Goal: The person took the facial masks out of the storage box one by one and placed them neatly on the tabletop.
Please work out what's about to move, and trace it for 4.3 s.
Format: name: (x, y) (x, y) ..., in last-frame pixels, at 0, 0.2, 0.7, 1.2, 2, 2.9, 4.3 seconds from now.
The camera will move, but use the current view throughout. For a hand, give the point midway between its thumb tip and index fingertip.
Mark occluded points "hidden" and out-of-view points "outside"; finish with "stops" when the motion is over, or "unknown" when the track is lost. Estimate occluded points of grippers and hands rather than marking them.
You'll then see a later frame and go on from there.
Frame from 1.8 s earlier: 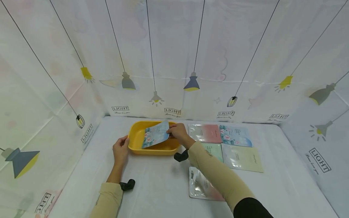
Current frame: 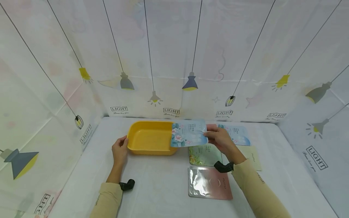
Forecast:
blue floral facial mask packet: (189, 133) (195, 136) (211, 144) (232, 155) (247, 181) (249, 185) (247, 184)
right hand: (207, 130) (213, 133) (231, 141) (249, 151) (263, 178) (267, 185) (257, 160)

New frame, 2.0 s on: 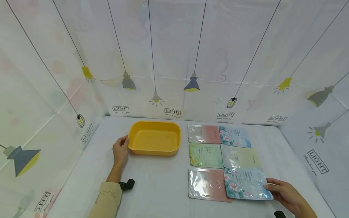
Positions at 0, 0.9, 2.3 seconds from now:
right hand: (263, 181) (267, 188) (258, 162)

